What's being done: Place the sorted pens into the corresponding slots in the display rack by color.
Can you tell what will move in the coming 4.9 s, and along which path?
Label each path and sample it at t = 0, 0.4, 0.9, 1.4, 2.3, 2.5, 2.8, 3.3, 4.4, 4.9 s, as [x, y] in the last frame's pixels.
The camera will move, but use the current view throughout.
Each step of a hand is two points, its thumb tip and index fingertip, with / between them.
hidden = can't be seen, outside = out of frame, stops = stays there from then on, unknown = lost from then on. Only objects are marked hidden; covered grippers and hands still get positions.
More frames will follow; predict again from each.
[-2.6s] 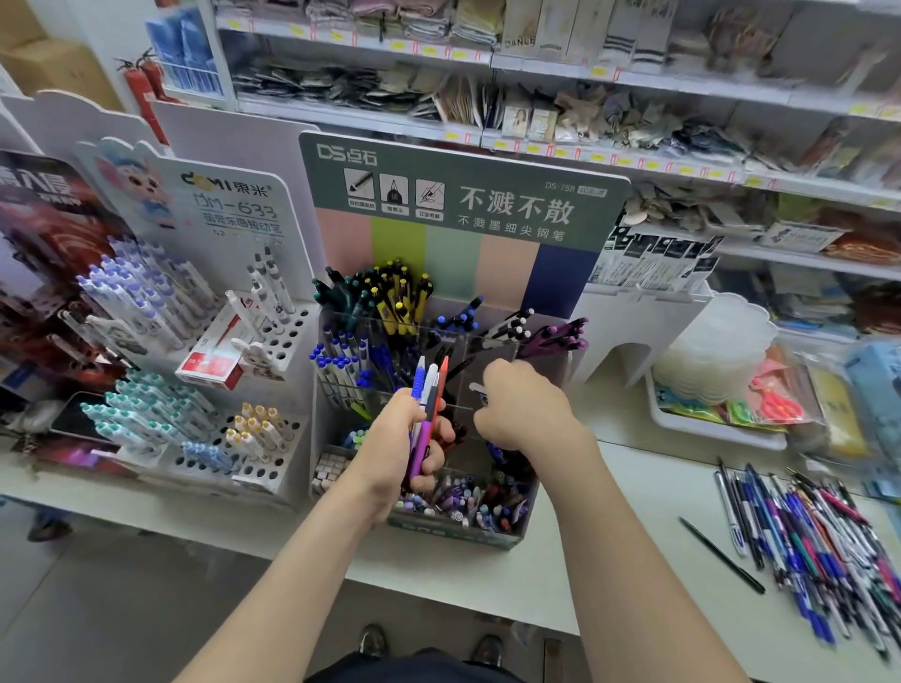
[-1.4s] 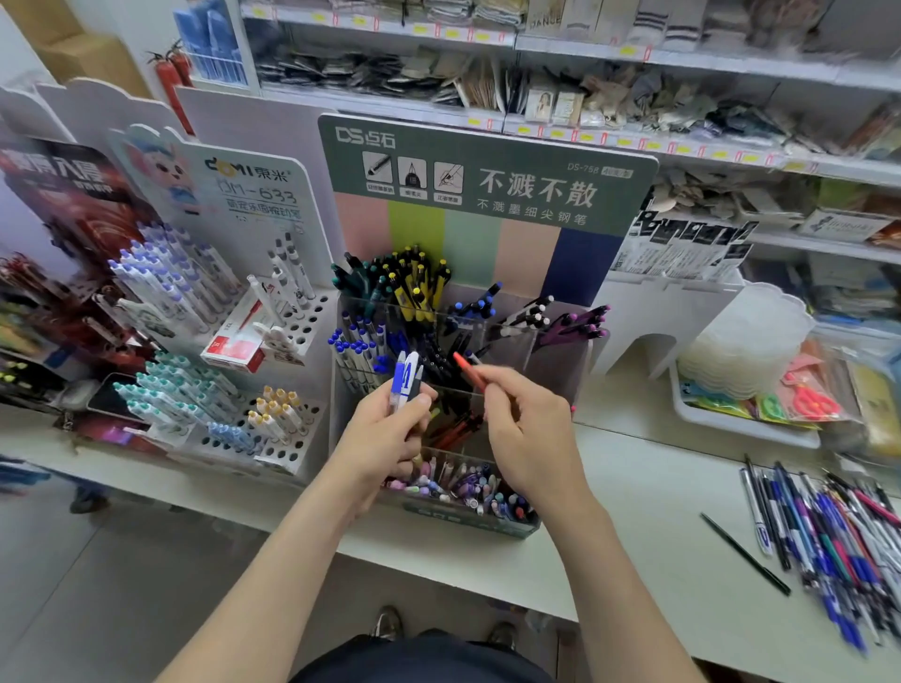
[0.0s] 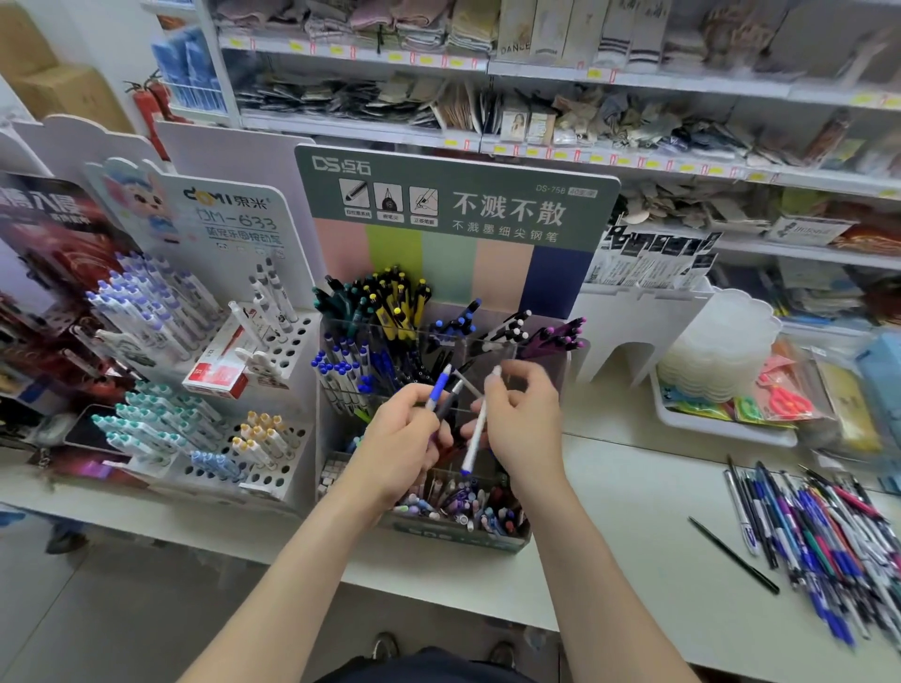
white pen with blue tip: [479, 427] [469, 385] [472, 393] stops
purple pen with black grip: hidden [429, 420] [434, 408] [497, 386] [591, 315] hidden hidden hidden hidden hidden
clear pen with blue grip: [436, 393] [426, 390] [426, 373] [499, 347] [505, 323] [505, 326] [487, 338] [479, 361] hidden hidden
left hand: [427, 415]/[451, 405] [436, 413]/[441, 384] [429, 405]/[443, 387] [492, 378]/[503, 368] [495, 356]/[512, 338] [498, 354]/[514, 336] [480, 361]/[492, 340] [459, 380]/[453, 365] [370, 398]/[372, 367] [397, 430]/[399, 420]
right hand: [493, 380]/[500, 367] [471, 413]/[480, 407] [499, 362]/[492, 343] [514, 360]/[514, 351] [597, 302]/[600, 278] [576, 321]/[571, 295] [554, 343]/[561, 309] [496, 377]/[484, 345] [414, 377]/[404, 361] [444, 419]/[428, 402]

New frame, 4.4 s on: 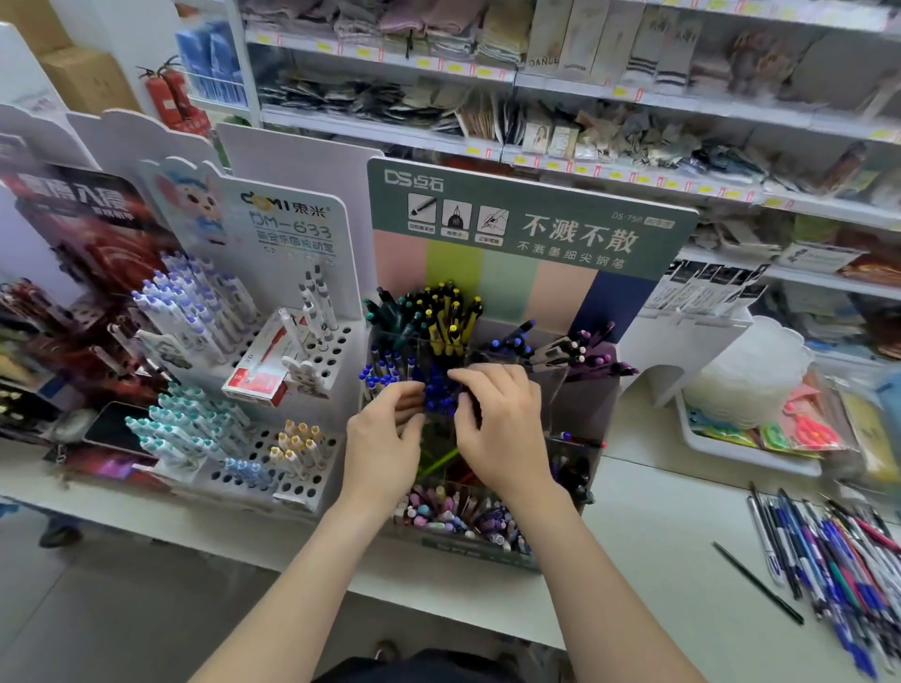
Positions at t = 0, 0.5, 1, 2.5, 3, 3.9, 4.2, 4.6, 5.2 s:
bunch of assorted pens: hidden hidden hidden [782, 538] [773, 525] [809, 563] [847, 604] [862, 638] [842, 621]
blue ballpoint pen: hidden hidden hidden hidden hidden [771, 616] [779, 609] [794, 611] [818, 615]
left hand: [418, 415]/[421, 383] [446, 449]/[450, 440] [623, 560]/[631, 560] [762, 544]/[741, 523] [709, 547]/[718, 536] [751, 644]/[734, 596] [760, 603]/[746, 587] [851, 569]/[847, 628] [811, 589]/[819, 592]
right hand: [465, 396]/[455, 380] [498, 442]/[481, 424] [658, 560]/[639, 535] [794, 576]/[802, 548] [753, 553]/[802, 548] [806, 574]/[818, 570] [841, 616]/[866, 627] [867, 653]/[861, 658] [876, 676]/[849, 620]

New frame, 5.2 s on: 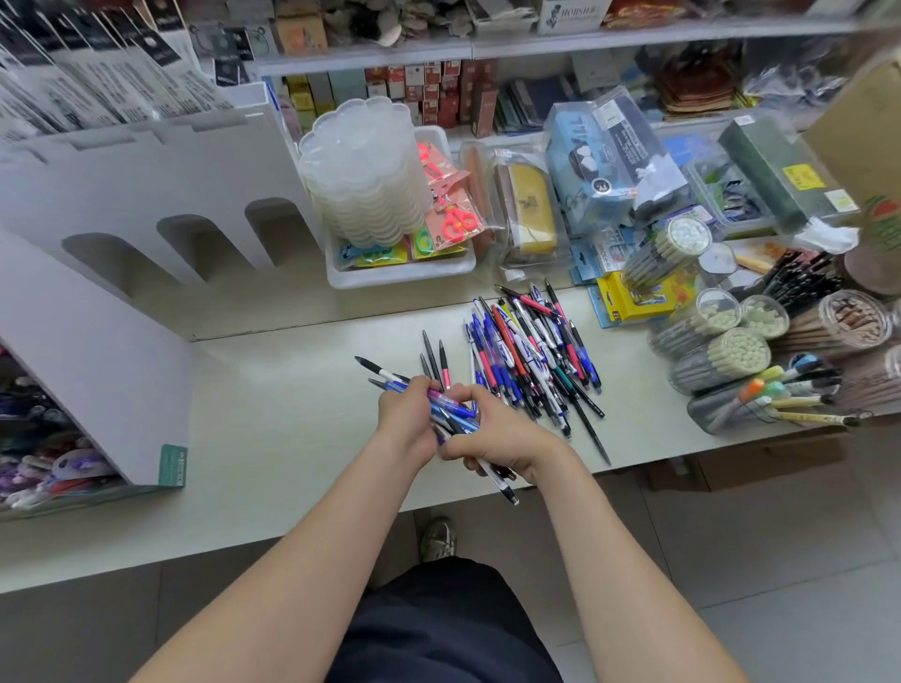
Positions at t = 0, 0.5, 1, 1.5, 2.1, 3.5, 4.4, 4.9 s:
bunch of assorted pens: [443, 411] [353, 381] [413, 396] [395, 378] [394, 308] [316, 449] outside outside
black and white pen: [383, 373] [293, 328] [395, 319] [370, 294] [375, 237] [397, 317] outside outside
dark green pen: hidden hidden hidden hidden hidden [340, 439] outside outside
light blue pen: hidden hidden hidden hidden hidden [313, 412] outside outside
left hand: [430, 390]/[435, 390] [338, 356]/[345, 357] [421, 332]/[432, 363] [407, 322]/[406, 337] [426, 301]/[414, 298] [368, 452]/[342, 446] outside outside
right hand: [447, 455]/[446, 408] [470, 425]/[448, 425] [437, 357]/[433, 361] [429, 370]/[430, 329] [419, 361]/[402, 356] [423, 286]/[413, 276] outside outside

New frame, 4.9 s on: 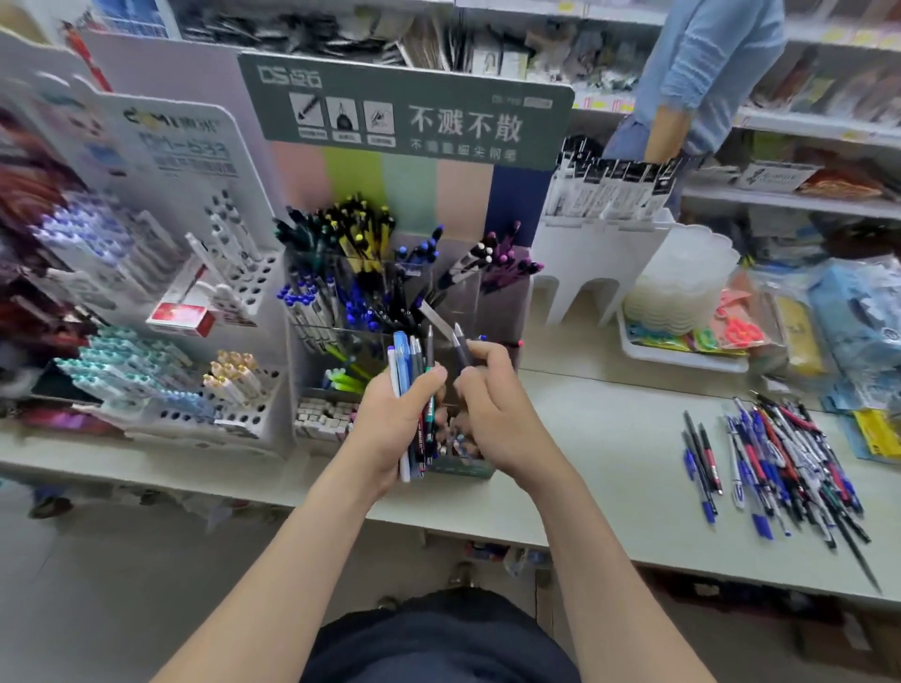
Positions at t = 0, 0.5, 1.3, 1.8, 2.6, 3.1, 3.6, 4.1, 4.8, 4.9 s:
bunch of assorted pens: [411, 401] [408, 351] [400, 321] [388, 324] [296, 333] [268, 336] [276, 339] [322, 380] [352, 383] [350, 384]
black and white pen: [463, 349] [462, 244] hidden hidden hidden hidden hidden hidden hidden hidden
dark green pen: [429, 394] [425, 343] [417, 315] [407, 318] [336, 217] [284, 215] hidden hidden hidden hidden
light blue pen: [401, 366] [398, 318] [389, 285] [375, 286] [273, 299] [245, 303] [262, 304] [336, 335] [372, 338] [373, 338]
magenta pen with black grip: hidden hidden hidden hidden hidden [283, 334] [285, 342] [329, 397] [351, 411] [351, 413]
left hand: [443, 370]/[436, 382] [430, 321]/[430, 333] [419, 292]/[427, 311] [405, 288]/[416, 303] [308, 288]/[317, 305] [258, 283]/[303, 302] [279, 294]/[315, 308] [362, 342]/[372, 359] [383, 370]/[410, 370] [383, 371]/[403, 371]
right hand: [472, 375]/[461, 356] [489, 242]/[483, 230] [469, 259]/[469, 208] [470, 242]/[476, 229] [348, 218]/[341, 230] [314, 222]/[280, 196] [300, 263]/[300, 256] [368, 315]/[356, 344] [406, 308]/[387, 311] [428, 300]/[406, 306]

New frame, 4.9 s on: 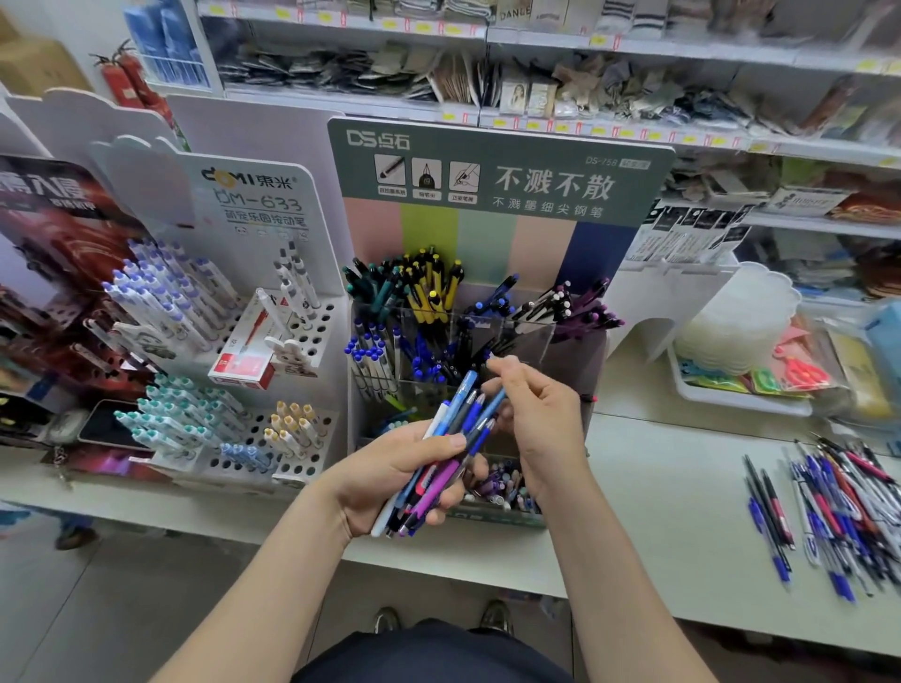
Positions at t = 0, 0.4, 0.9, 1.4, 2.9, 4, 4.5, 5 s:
bunch of assorted pens: [434, 453] [427, 416] [443, 390] [419, 414] [358, 426] [367, 374] [405, 357] [365, 359]
light blue pen: [483, 418] [495, 364] [527, 348] [504, 397] hidden hidden hidden hidden
light blue pen: [456, 404] [425, 365] [445, 380] [554, 316] hidden hidden hidden hidden
blue-capped pen: hidden [447, 350] [463, 362] [438, 389] [390, 381] [443, 308] [444, 357] hidden
red and black pen: hidden hidden hidden hidden hidden [363, 376] [405, 364] [367, 368]
magenta pen with black grip: [436, 486] [430, 443] hidden hidden [349, 478] hidden hidden hidden
left hand: [470, 442]/[486, 439] [451, 393]/[468, 379] [460, 400]/[459, 403] [433, 421]/[430, 431] [385, 407]/[387, 440] [403, 376]/[395, 385] [417, 383]/[410, 382] [396, 379]/[381, 387]
right hand: [509, 361]/[486, 367] [534, 357]/[521, 346] [506, 382]/[496, 365] [535, 328]/[515, 331] [389, 355]/[376, 364] [461, 299]/[453, 320] [451, 366]/[445, 351] [432, 358]/[417, 338]

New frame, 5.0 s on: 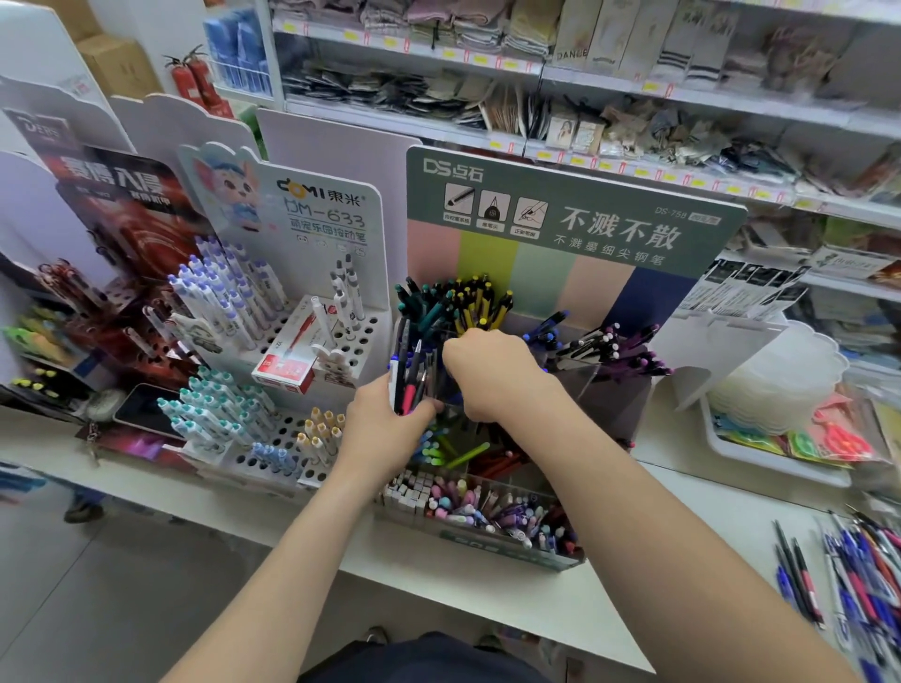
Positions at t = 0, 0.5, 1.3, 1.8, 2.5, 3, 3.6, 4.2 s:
bunch of assorted pens: [408, 377] [401, 386] [408, 404] [448, 442] [534, 444] [528, 437] [543, 415] [517, 432]
red and black pen: [411, 387] [402, 391] [418, 379] [596, 328] [617, 430] [621, 434] [627, 439] [627, 439]
magenta pen with black grip: hidden hidden [411, 433] [447, 459] [545, 453] [561, 435] [655, 349] hidden
slim dark gray pen: hidden hidden hidden hidden [542, 382] [543, 370] [558, 353] [557, 361]
left hand: [436, 401]/[421, 408] [428, 402]/[414, 408] [410, 398]/[422, 391] [459, 427]/[481, 415] [547, 431]/[567, 398] [549, 409]/[563, 400] [555, 389]/[583, 381] [539, 400]/[557, 426]
right hand: [474, 384]/[461, 363] [480, 362]/[443, 348] [453, 358]/[444, 358] [597, 332]/[576, 319] [624, 437]/[614, 407] [587, 385]/[572, 386] [685, 359]/[674, 327] [575, 360]/[569, 351]

